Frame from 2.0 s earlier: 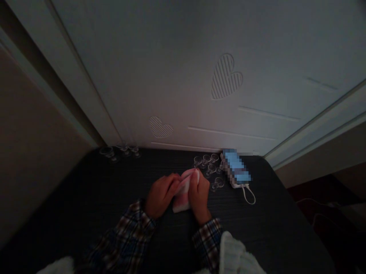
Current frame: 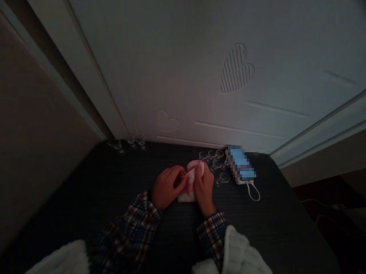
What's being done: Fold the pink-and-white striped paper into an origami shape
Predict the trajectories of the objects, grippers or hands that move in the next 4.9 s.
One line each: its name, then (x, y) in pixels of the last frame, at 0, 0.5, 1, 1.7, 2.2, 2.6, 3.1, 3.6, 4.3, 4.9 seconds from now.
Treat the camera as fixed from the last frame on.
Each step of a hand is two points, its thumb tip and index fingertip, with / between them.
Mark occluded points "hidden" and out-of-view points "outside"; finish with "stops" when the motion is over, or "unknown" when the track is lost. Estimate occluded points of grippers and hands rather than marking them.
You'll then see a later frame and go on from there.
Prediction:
pink-and-white striped cloth: (190, 182) (186, 178) (189, 179) (187, 180) (189, 180) (189, 179) (187, 181) (184, 178) (185, 176) (185, 175)
small clear stemmed glass: (183, 175) (179, 167) stops
left hand: (186, 178)/(186, 175) (179, 171)/(177, 169) (183, 173)/(181, 161) (180, 169)/(180, 161) (182, 171)/(183, 176) (182, 169)/(182, 178) (184, 171)/(182, 169) (175, 166)/(178, 163) (174, 165)/(180, 162) (177, 166)/(181, 165)
right hand: (199, 166)/(193, 168) (193, 167)/(192, 167) (197, 166)/(195, 170) (195, 168)/(193, 170) (199, 166)/(198, 172) (195, 167)/(196, 170) (193, 167)/(194, 171) (192, 171)/(188, 166) stops

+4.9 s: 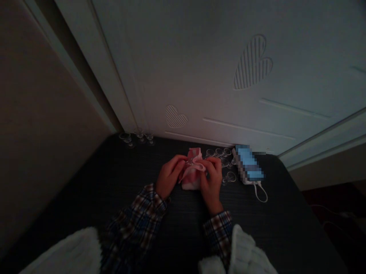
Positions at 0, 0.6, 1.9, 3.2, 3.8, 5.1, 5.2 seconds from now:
pink-and-white striped cloth: (192, 171) (191, 172) (194, 170) (188, 177) (191, 186) stops
small clear stemmed glass: (189, 163) (188, 163) (186, 164) (170, 153) (190, 145) (206, 145) (206, 145)
left hand: (185, 162)/(188, 161) (186, 165)/(189, 153) (189, 167)/(189, 160) (175, 155)/(173, 146) (193, 149)/(194, 141) (207, 149)/(208, 138) (206, 149)/(206, 137)
right hand: (202, 168)/(197, 163) (199, 166)/(194, 162) (204, 165)/(200, 161) (197, 168)/(192, 165) (200, 178)/(195, 176) stops

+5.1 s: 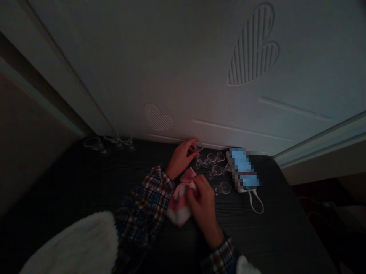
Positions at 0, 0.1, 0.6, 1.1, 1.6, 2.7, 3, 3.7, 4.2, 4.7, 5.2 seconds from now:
pink-and-white striped cloth: (181, 199) (181, 199) (180, 200) (181, 200) (181, 201) (180, 197) (175, 182) (180, 182) (175, 184) (173, 183) (162, 182)
small clear stemmed glass: (129, 144) (129, 144) (129, 144) (129, 144) (129, 144) (133, 148) (158, 159) (175, 169) (173, 169) (166, 165) (153, 163)
left hand: (198, 154)/(199, 141) (197, 153)/(197, 140) (195, 163)/(196, 143) (200, 167)/(197, 140) (196, 160)/(197, 141) (133, 147)/(133, 145) (153, 159)/(155, 158) (179, 176)/(177, 160) (176, 172)/(179, 162) (176, 165)/(173, 159) (162, 165)/(159, 152)
right hand: (190, 189)/(185, 187) (190, 189)/(184, 186) (190, 188)/(185, 186) (190, 188)/(185, 186) (190, 187)/(185, 185) (193, 184)/(189, 184) (190, 173)/(185, 169) (192, 173)/(184, 165) (185, 176)/(179, 168) (178, 179)/(177, 179) (168, 179)/(163, 174)

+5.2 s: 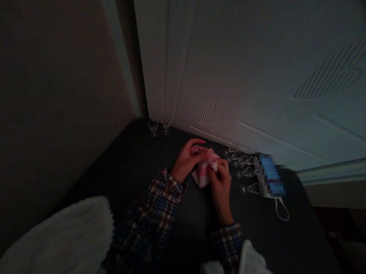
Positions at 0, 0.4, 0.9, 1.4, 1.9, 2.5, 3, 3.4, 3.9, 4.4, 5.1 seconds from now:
pink-and-white striped cloth: (205, 169) (207, 168) (207, 171) (211, 170) (211, 171) (213, 166) (214, 173) (213, 172) (207, 172) (206, 173) (203, 172)
small clear stemmed glass: (198, 151) (203, 151) (203, 151) (202, 151) (201, 151) (201, 150) (210, 158) (207, 160) (205, 156) stops
left hand: (210, 154)/(204, 143) (212, 159)/(207, 144) (208, 155)/(200, 150) (205, 151)/(197, 148) (206, 152)/(196, 148) (207, 151)/(196, 147) (214, 160)/(207, 153) (215, 166)/(212, 156) (212, 160)/(208, 149) stops
right hand: (210, 168)/(206, 162) (213, 168)/(209, 161) (218, 169)/(214, 161) (228, 166)/(226, 163) (227, 166)/(230, 162) (200, 172)/(206, 169) (231, 168)/(229, 167) (222, 168)/(215, 164) (212, 169)/(209, 161) (214, 167)/(211, 161) (214, 168)/(215, 159)

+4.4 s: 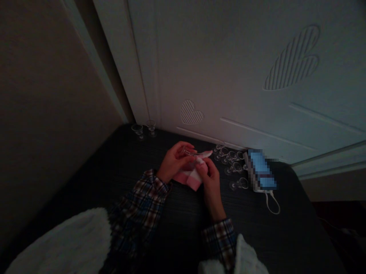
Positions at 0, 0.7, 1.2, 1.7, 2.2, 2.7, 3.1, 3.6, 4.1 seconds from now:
left hand: (197, 158)/(192, 148) (196, 158)/(193, 150) (200, 161)/(198, 156) (197, 160)/(197, 152) (196, 157)/(196, 148) (196, 159)/(196, 149) stops
right hand: (198, 165)/(196, 160) (199, 166)/(200, 157) (205, 165)/(204, 168) (212, 164)/(209, 165) (209, 165)/(208, 167) (212, 165)/(208, 161) stops

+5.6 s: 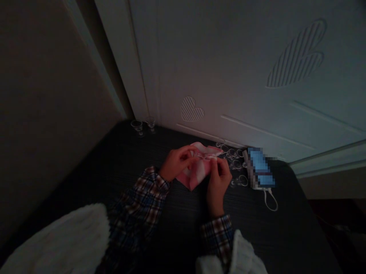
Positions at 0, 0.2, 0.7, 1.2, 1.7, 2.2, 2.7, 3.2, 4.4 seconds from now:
left hand: (199, 159)/(198, 153) (197, 155)/(192, 162) (199, 159)/(200, 148) (196, 155)/(191, 162) (198, 159)/(199, 152) (197, 156)/(198, 156) (197, 158)/(197, 154) (197, 158)/(199, 147) (196, 157)/(196, 155)

